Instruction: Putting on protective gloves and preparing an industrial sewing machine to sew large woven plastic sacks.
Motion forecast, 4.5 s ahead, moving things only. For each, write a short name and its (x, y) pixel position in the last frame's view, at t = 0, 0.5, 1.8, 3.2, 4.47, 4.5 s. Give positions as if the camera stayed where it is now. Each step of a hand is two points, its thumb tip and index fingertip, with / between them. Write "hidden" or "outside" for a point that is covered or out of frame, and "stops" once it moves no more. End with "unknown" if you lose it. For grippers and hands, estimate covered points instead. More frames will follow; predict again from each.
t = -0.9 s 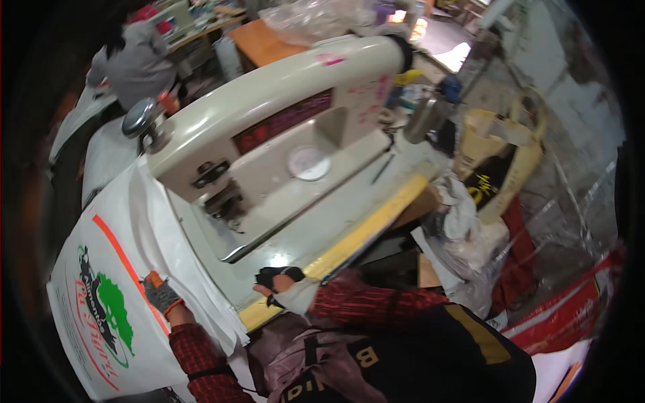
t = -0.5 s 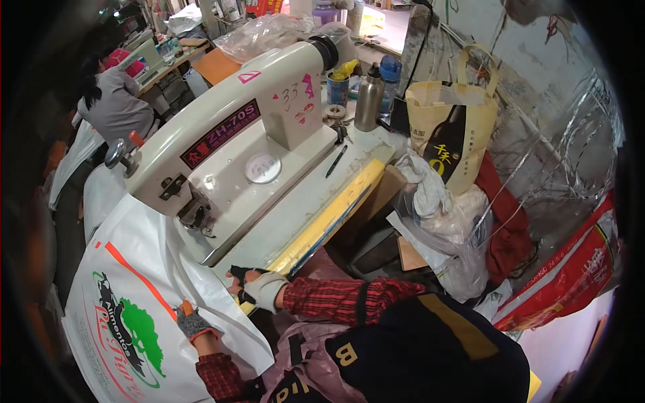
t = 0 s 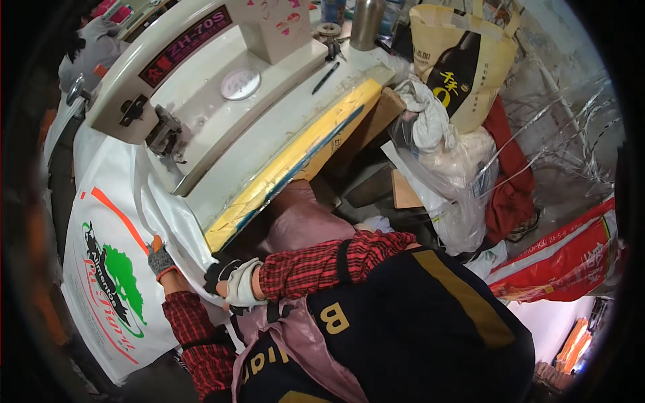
dark smartphone: hidden hidden (406, 41) (360, 85) (305, 196) (303, 198)
left hand: (156, 240)/(159, 239) (150, 241)/(155, 242) (159, 251)/(165, 254) (160, 246)/(170, 242) (318, 268)/(314, 255) (318, 267)/(312, 254)
right hand: (230, 307)/(223, 288) (259, 273)/(265, 261) (401, 60)/(406, 57) (364, 118)/(378, 97) (331, 225)/(328, 183) (329, 226)/(326, 184)

